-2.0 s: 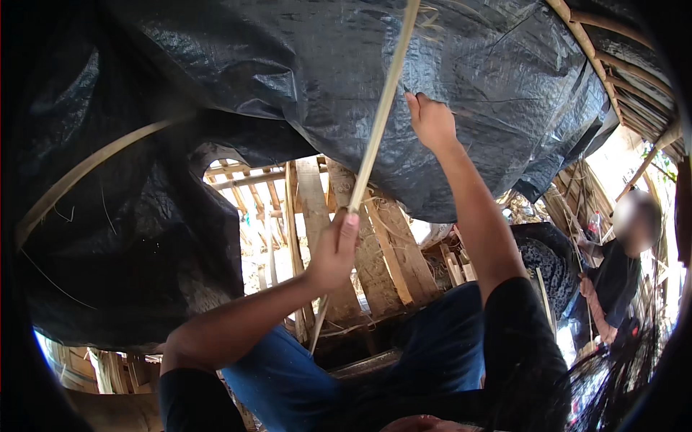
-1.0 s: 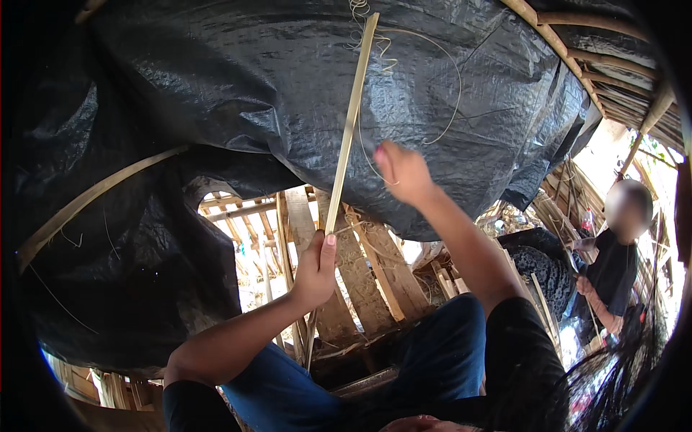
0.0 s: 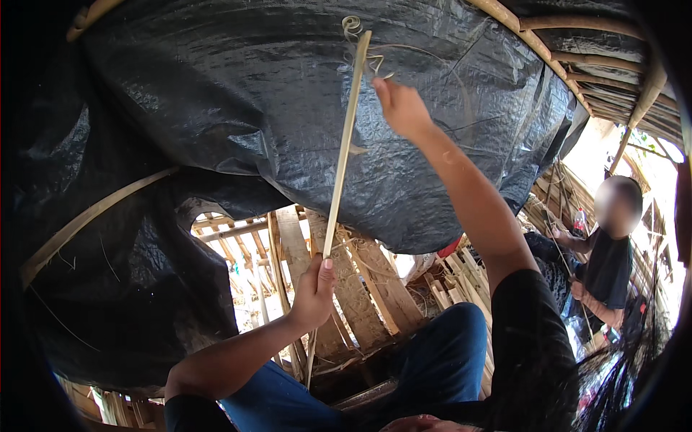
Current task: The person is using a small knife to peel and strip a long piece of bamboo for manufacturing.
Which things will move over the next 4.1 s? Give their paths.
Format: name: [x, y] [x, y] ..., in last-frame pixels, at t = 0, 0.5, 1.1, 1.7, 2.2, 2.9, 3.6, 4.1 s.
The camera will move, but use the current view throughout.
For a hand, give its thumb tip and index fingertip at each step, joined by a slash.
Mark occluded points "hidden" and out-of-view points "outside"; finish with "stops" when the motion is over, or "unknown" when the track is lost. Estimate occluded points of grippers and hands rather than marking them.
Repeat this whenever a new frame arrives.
long flat bamboo strip: [333, 216] [318, 229] [310, 226] [317, 230] [308, 228] [304, 226] [314, 218] [302, 219]
small knife with pink handle: [375, 77] [325, 226] [316, 229] [344, 171] [310, 207] [336, 157] [350, 101] [386, 179]
left hand: [327, 262]/[331, 277] [322, 253]/[319, 258] [314, 245]/[312, 257] [317, 257]/[316, 269] [311, 244]/[309, 257] [307, 256]/[307, 269] [314, 262]/[315, 278] [298, 257]/[305, 264]
right hand: [374, 88]/[382, 99] [330, 237]/[342, 236] [319, 237]/[337, 231] [337, 187]/[354, 192] [312, 218]/[332, 209] [339, 158]/[357, 159] [358, 102]/[375, 115] [386, 183]/[391, 193]

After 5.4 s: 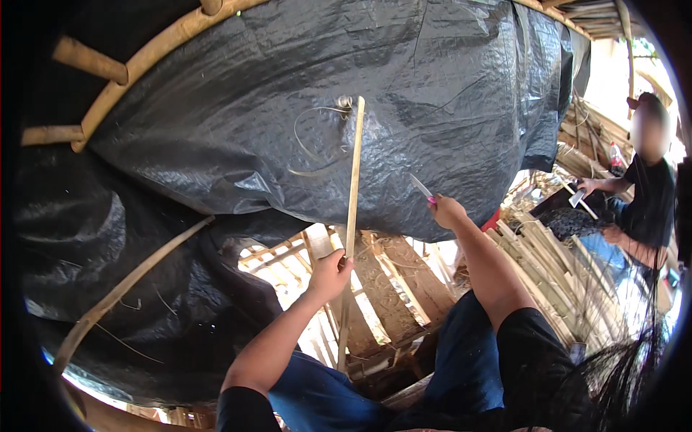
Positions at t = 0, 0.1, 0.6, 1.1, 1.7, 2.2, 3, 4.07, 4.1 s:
long flat bamboo strip: [350, 238] [353, 239] [344, 238] [343, 234] [334, 230] [338, 227] stops
small knife with pink handle: [427, 194] [425, 192] [431, 199] [428, 201] [376, 154] [353, 143] [420, 83] [338, 142] [343, 131]
left hand: [351, 259]/[348, 262] [351, 260]/[354, 263] [352, 257]/[346, 265] [349, 255]/[349, 261] [339, 257]/[345, 267] [339, 259]/[344, 278] [341, 258]/[346, 275] [345, 256]/[345, 265] [347, 256]/[346, 266]
right hand: [431, 203]/[436, 201] [428, 200]/[434, 199] [435, 207]/[441, 203] [428, 208]/[433, 206] [372, 168]/[379, 174] [357, 131]/[370, 126] [420, 84]/[434, 93] [340, 146]/[363, 139] [341, 131]/[366, 125]

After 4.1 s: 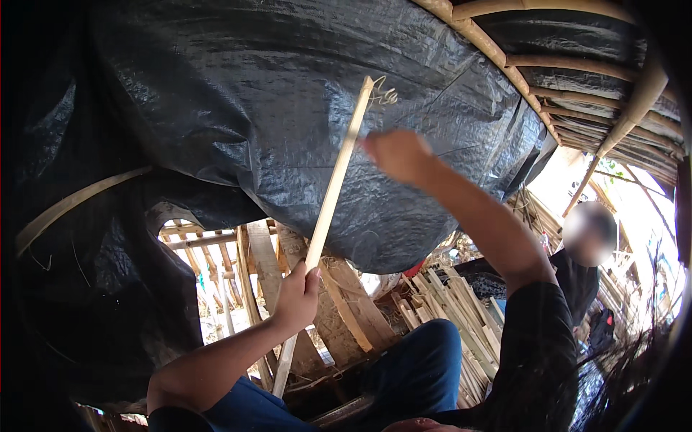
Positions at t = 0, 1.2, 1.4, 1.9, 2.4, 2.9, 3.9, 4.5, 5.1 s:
long flat bamboo strip: [317, 240] [321, 237] [326, 239] [338, 236] [326, 239] [320, 244] [331, 245] [325, 245] [325, 243]
small knife with pink handle: [360, 141] [421, 106] [378, 134] [440, 92] [393, 107] [375, 118] [414, 107] [405, 105] [395, 92]
left hand: [317, 269]/[311, 279] [322, 269]/[323, 279] [323, 269]/[325, 282] [326, 274]/[329, 287] [324, 276]/[320, 284] [320, 277]/[316, 285] [328, 282]/[329, 292] [321, 280]/[317, 287] [319, 282]/[317, 287]
right hand: [363, 141]/[381, 146] [417, 114]/[425, 128] [386, 132]/[394, 137] [440, 93]/[450, 108] [388, 123]/[401, 132] [387, 115]/[405, 125] [409, 111]/[420, 122] [397, 120]/[412, 129] [385, 112]/[398, 116]

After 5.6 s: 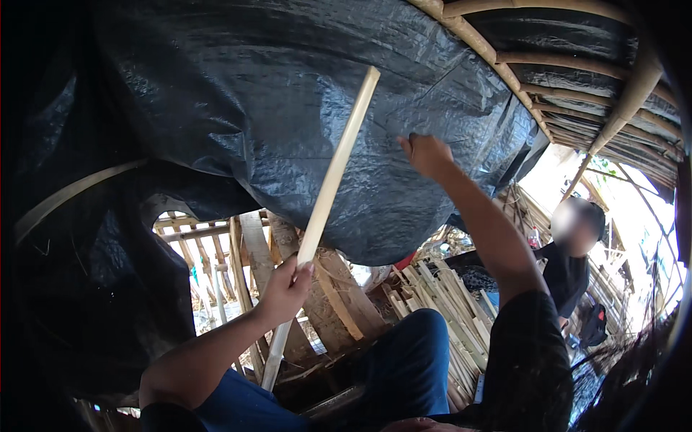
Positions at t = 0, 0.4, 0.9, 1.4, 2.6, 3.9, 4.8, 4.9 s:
long flat bamboo strip: [314, 230] [291, 239] [292, 249] [293, 254] [299, 268] [293, 276] [302, 272] [302, 272]
small knife with pink handle: [401, 140] [399, 246] [399, 260] [399, 262] [344, 208] [333, 220] [364, 223] [368, 225]
left hand: [308, 266]/[308, 273] [291, 261]/[288, 262] [298, 269]/[296, 275] [285, 289]/[278, 292] [305, 304]/[297, 304] [292, 315]/[286, 316] [303, 278]/[311, 227] [305, 281]/[315, 228]
right hand: [399, 139]/[414, 147] [398, 236]/[402, 232] [396, 253]/[401, 254] [396, 258]/[403, 261] [345, 217]/[348, 218] [330, 230]/[337, 233] [356, 232]/[365, 241] [359, 234]/[369, 243]

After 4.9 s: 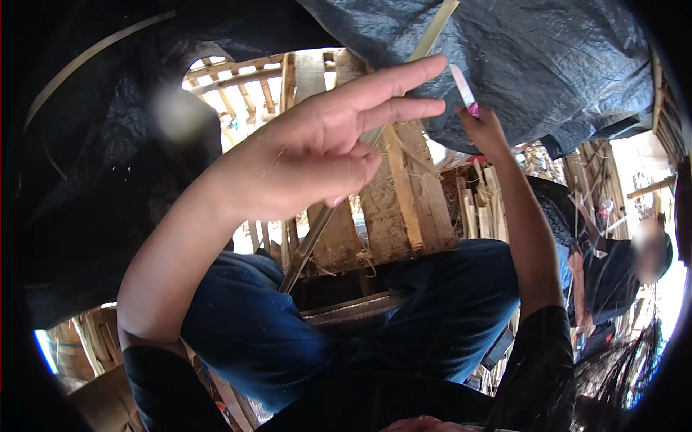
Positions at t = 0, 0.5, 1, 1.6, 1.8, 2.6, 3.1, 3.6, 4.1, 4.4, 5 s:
small knife with pink handle: [469, 102] [472, 106] [469, 111] [462, 116] [469, 123] [433, 94] [404, 75] [411, 81] [437, 79] [434, 86] [378, 80]
left hand: [381, 175]/[423, 70] [355, 326]/[480, 88] [320, 364]/[568, 177] [366, 339]/[471, 223] [380, 216]/[392, 204] [349, 167]/[333, 172] [324, 149]/[313, 155] [317, 141]/[306, 149] [368, 201]/[352, 204] [360, 191]/[342, 194] [301, 144]/[285, 159]
right hand: [455, 108]/[462, 124] [465, 113]/[468, 123] [459, 120]/[465, 129] [456, 127]/[462, 137] [459, 133]/[466, 141] [424, 102]/[428, 117] [399, 85]/[415, 104] [407, 93]/[417, 106] [431, 94]/[438, 103] [429, 99]/[432, 103] [389, 104]/[400, 114]

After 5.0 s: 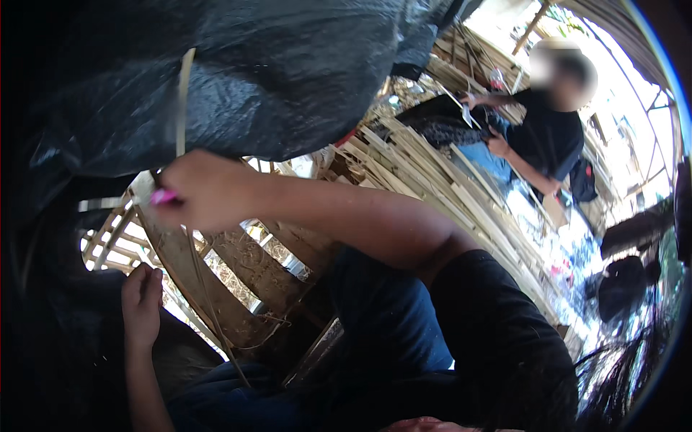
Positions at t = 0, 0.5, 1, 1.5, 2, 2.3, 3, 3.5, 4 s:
long flat bamboo strip: [189, 232] [189, 232] [189, 232] [189, 232] [189, 232] [189, 232] [189, 232] [189, 232] [208, 214]
small knife with pink handle: [146, 199] [220, 125] [188, 159] [286, 103] [330, 94] [328, 96] [321, 103] [287, 94] [211, 198]
left hand: [158, 270]/[157, 288] [180, 289]/[174, 304] [189, 285]/[188, 252] [231, 358]/[231, 251] [227, 410]/[223, 337] [192, 407]/[268, 364] outside/[226, 405] [180, 283]/[172, 230] [218, 269]/[212, 261]
right hand: [163, 210]/[184, 201] [221, 141]/[237, 147] [194, 174]/[212, 170] [284, 111]/[294, 112] [329, 101]/[337, 106] [326, 102]/[335, 107] [321, 108]/[330, 110] [279, 106]/[295, 112] [216, 215]/[226, 201]

